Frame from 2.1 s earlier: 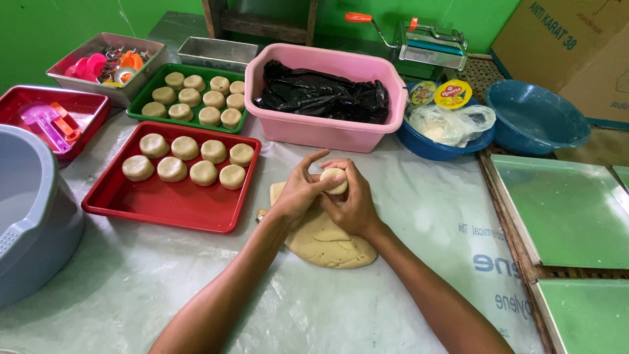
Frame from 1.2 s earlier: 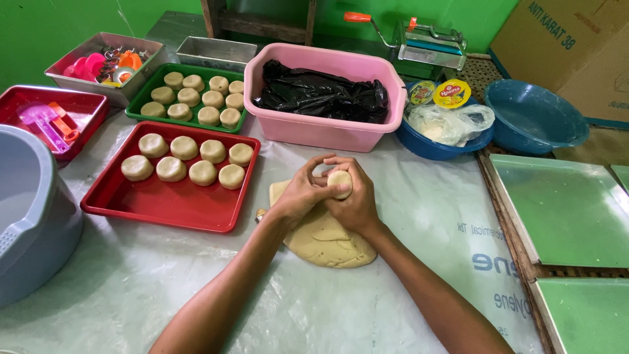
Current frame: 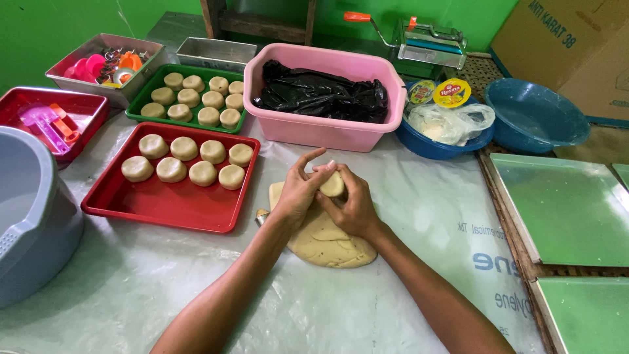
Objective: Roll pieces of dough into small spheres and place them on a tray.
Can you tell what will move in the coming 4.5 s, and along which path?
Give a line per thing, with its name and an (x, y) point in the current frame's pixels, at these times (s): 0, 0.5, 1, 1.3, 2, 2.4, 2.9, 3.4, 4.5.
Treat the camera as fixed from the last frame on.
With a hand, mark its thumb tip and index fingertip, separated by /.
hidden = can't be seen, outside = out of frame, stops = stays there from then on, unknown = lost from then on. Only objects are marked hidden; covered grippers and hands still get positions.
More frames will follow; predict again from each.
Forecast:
smooth round dough ball: (331, 182) (335, 186) (328, 178) (323, 185) (318, 184) (316, 184) (315, 185) (328, 178) (332, 189)
left hand: (331, 167)/(321, 153) (347, 191)/(332, 154) (338, 171)/(334, 157) (341, 193)/(334, 161) (341, 199)/(331, 158) (342, 198)/(328, 158) (323, 174)/(325, 150) (330, 169)/(320, 148) (345, 199)/(334, 155)
right hand: (314, 195)/(318, 176) (319, 189)/(326, 169) (318, 192)/(323, 158) (324, 188)/(319, 173) (324, 195)/(308, 174) (321, 192)/(307, 173) (304, 199)/(314, 164) (315, 187)/(330, 167) (328, 188)/(318, 178)

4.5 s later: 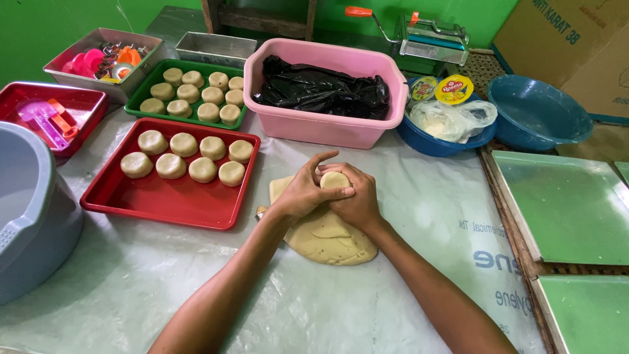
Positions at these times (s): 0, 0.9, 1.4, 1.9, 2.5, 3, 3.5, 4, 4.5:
left hand: (347, 194)/(335, 150) (346, 186)/(338, 156) (329, 154)/(342, 163) (332, 160)/(337, 153) (342, 183)/(333, 153) (341, 190)/(333, 154) (343, 192)/(336, 153) (345, 194)/(337, 156) (343, 189)/(337, 158)
right hand: (330, 183)/(320, 173) (325, 182)/(320, 171) (333, 171)/(326, 169) (315, 187)/(320, 159) (321, 189)/(320, 172) (326, 193)/(320, 177) (323, 192)/(320, 174) (322, 193)/(319, 177) (322, 192)/(320, 179)

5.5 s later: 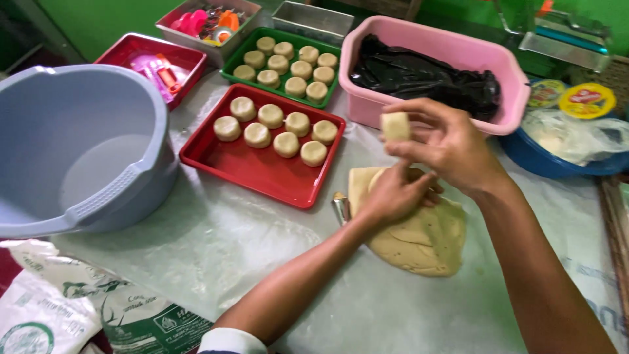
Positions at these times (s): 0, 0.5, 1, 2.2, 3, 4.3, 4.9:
smooth round dough ball: (395, 128) (230, 154) (217, 145) stops
rough lump of dough: hidden hidden hidden hidden hidden (499, 182) (486, 189)
left hand: (433, 177)/(428, 166) (443, 193)/(443, 174) (440, 193)/(440, 173) (478, 175)/(460, 155) (476, 173)/(461, 159) (479, 220)/(472, 179) (474, 213)/(450, 206)
right hand: (385, 153)/(387, 111) (228, 168)/(228, 147) (229, 166)/(227, 155) (447, 192)/(442, 190) (451, 184)/(441, 192) (534, 149)/(510, 172) (502, 151)/(492, 174)

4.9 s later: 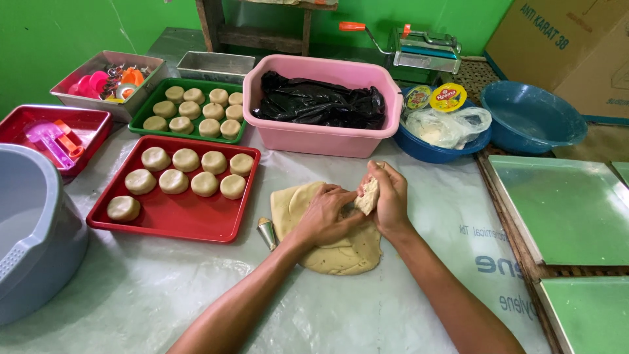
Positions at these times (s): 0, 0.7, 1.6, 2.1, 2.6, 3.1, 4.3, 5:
rough lump of dough: (370, 194) (366, 198) (375, 186) (374, 183) (376, 174) (328, 187) stops
left hand: (366, 217)/(348, 215) (364, 219)/(354, 208) (358, 210)/(351, 215) (363, 207)/(355, 213) (364, 218)/(355, 219) (341, 175)/(348, 164) (359, 198)/(351, 188) (331, 164)/(347, 180)
right hand: (372, 160)/(372, 180) (366, 163)/(367, 185) (362, 171)/(371, 184) (358, 162)/(366, 178) (397, 155)/(382, 161) (340, 185)/(331, 180) (362, 208)/(362, 209) (353, 190)/(356, 172)

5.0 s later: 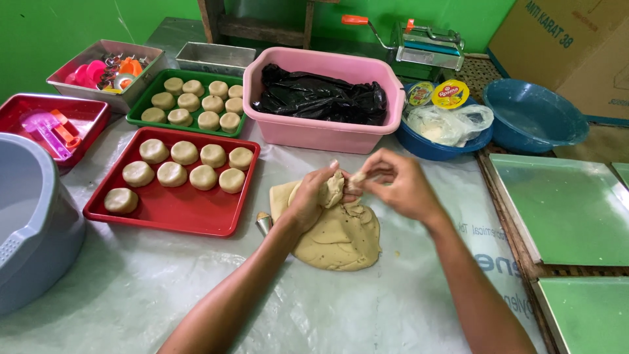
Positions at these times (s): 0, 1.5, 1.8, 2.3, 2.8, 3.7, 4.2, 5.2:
rough lump of dough: (332, 189) (324, 192) (327, 194) hidden hidden (345, 180) (324, 187) (325, 189)
left hand: (335, 160)/(350, 177) (338, 165)/(323, 196) (337, 165)/(322, 196) (321, 160)/(366, 172) (317, 160)/(356, 183) (324, 162)/(349, 164) (350, 180)/(357, 178) (341, 165)/(338, 205)
right hand: (357, 187)/(359, 169) (358, 175)/(354, 180) (345, 183)/(343, 189) (326, 203)/(330, 168) (360, 170)/(370, 191) (346, 184)/(335, 170) (327, 200)/(346, 152) (349, 185)/(339, 181)

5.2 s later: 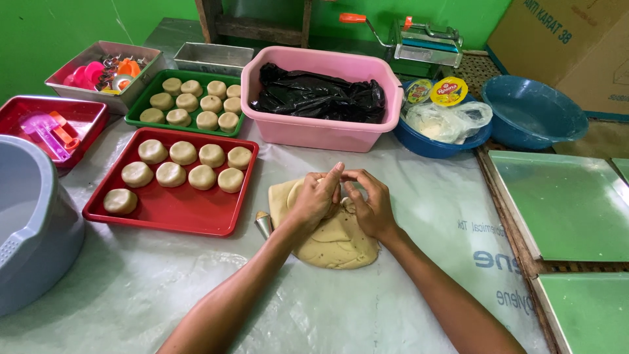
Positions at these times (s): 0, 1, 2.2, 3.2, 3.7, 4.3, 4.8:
rough lump of dough: (323, 187) (354, 192) (331, 188) (328, 190) (335, 191) (338, 195) (337, 197)
left hand: (339, 162)/(337, 202) (320, 165)/(360, 179) (348, 178)/(352, 182) (347, 167)/(342, 201) (344, 187)/(349, 176) (339, 182)/(350, 173) (342, 166)/(349, 195)
right hand: (347, 182)/(337, 179) (339, 183)/(341, 164) (334, 203)/(335, 157) (351, 186)/(339, 178) (358, 179)/(344, 172) stops

